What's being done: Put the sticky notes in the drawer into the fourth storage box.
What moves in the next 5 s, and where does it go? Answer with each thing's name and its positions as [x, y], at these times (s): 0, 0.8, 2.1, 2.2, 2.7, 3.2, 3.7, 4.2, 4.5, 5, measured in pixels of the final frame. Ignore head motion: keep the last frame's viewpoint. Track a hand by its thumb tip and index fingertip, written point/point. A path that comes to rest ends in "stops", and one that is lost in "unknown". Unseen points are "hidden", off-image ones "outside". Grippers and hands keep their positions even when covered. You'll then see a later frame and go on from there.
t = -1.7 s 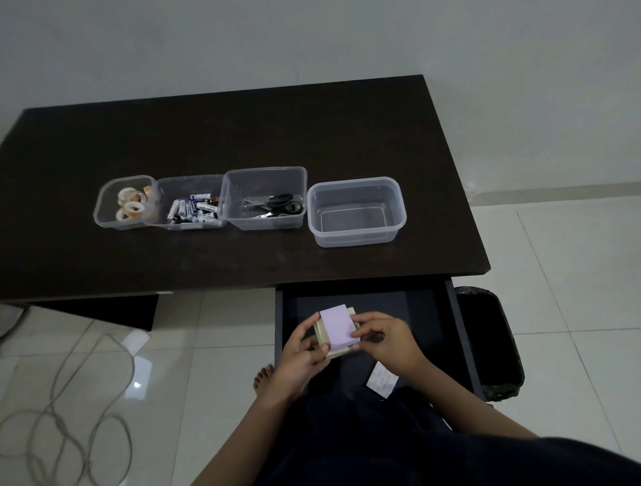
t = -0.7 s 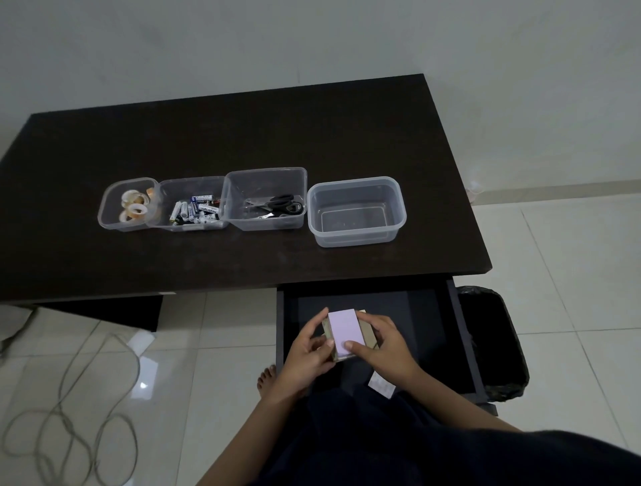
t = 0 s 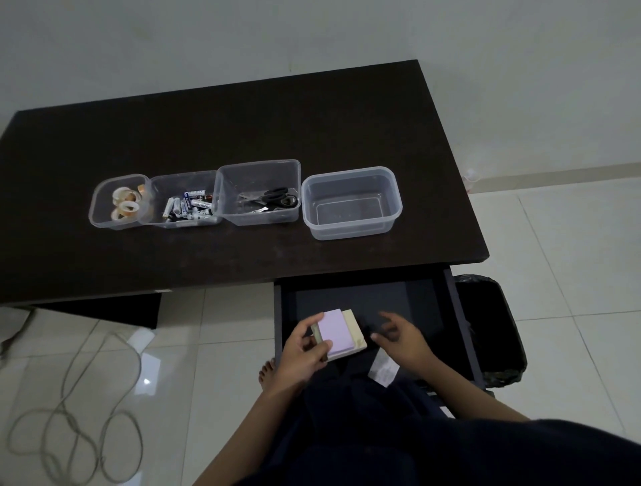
stack of yellow and lilac sticky notes: [339, 334] [336, 346] [336, 341] [338, 340] [340, 331] [331, 337] [299, 339] [281, 345] [288, 349] [300, 350]
pale lilac sticky note pad: [384, 369] [386, 359] [335, 338] [336, 336] [339, 327] [331, 329] [291, 328] [270, 335] [278, 341] [293, 345]
pink sticky note pad: hidden hidden hidden hidden hidden hidden hidden [328, 337] [339, 350] [339, 352]
left hand: [331, 344]/[327, 317] [329, 356]/[325, 330] [330, 351]/[321, 319] [330, 351]/[321, 318] [327, 334]/[321, 309] [335, 346]/[313, 314] [293, 349]/[283, 325] [274, 355]/[263, 330] [283, 359]/[271, 334] [295, 360]/[282, 334]
right hand: [371, 337]/[378, 315] [385, 357]/[392, 345] [339, 333]/[347, 318] [343, 328]/[348, 306] [341, 331]/[343, 306] [332, 340]/[334, 314] [313, 329]/[311, 314] [334, 346]/[330, 323] [351, 345]/[353, 339] [344, 369]/[347, 342]

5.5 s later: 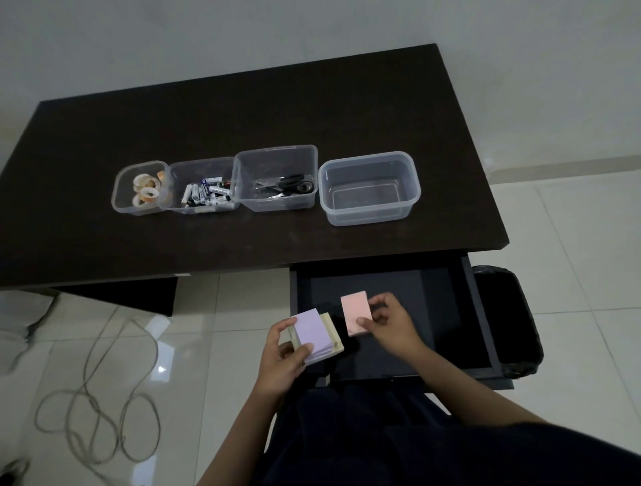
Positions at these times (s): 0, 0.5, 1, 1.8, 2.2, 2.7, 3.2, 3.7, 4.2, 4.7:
stack of yellow and lilac sticky notes: [317, 338] [338, 327] [347, 298] [349, 185] [343, 196] stops
pink sticky note pad: [357, 313] [340, 311] [344, 281] [342, 168] [337, 184] stops
left hand: [313, 347]/[300, 321] [336, 335]/[324, 306] [338, 307]/[328, 275] [338, 204]/[323, 175] [337, 202]/[323, 178] [336, 202]/[319, 177] [336, 202]/[320, 177] [337, 201]/[320, 177] [336, 204]/[323, 179] [337, 235]/[320, 209]
right hand: [358, 322]/[369, 307] [344, 319]/[354, 303] [343, 289]/[354, 267] [339, 176]/[349, 156] [334, 191]/[356, 176] [343, 190]/[361, 191] [350, 176]/[360, 177] [342, 204]/[347, 188] [342, 190]/[347, 171] [368, 212]/[366, 199]

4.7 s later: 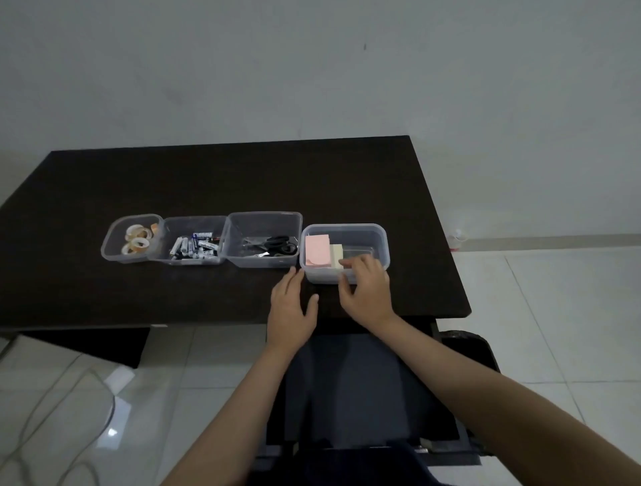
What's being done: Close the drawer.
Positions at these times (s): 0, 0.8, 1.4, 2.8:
black desk drawer: [365, 388] [365, 388] [358, 382] [344, 335]
left hand: [314, 296]/[300, 271] outside/[271, 448] [282, 471]/[261, 436] [288, 330]/[264, 311]
right hand: [343, 276]/[343, 265] outside [340, 470]/[416, 472] [333, 332]/[391, 329]

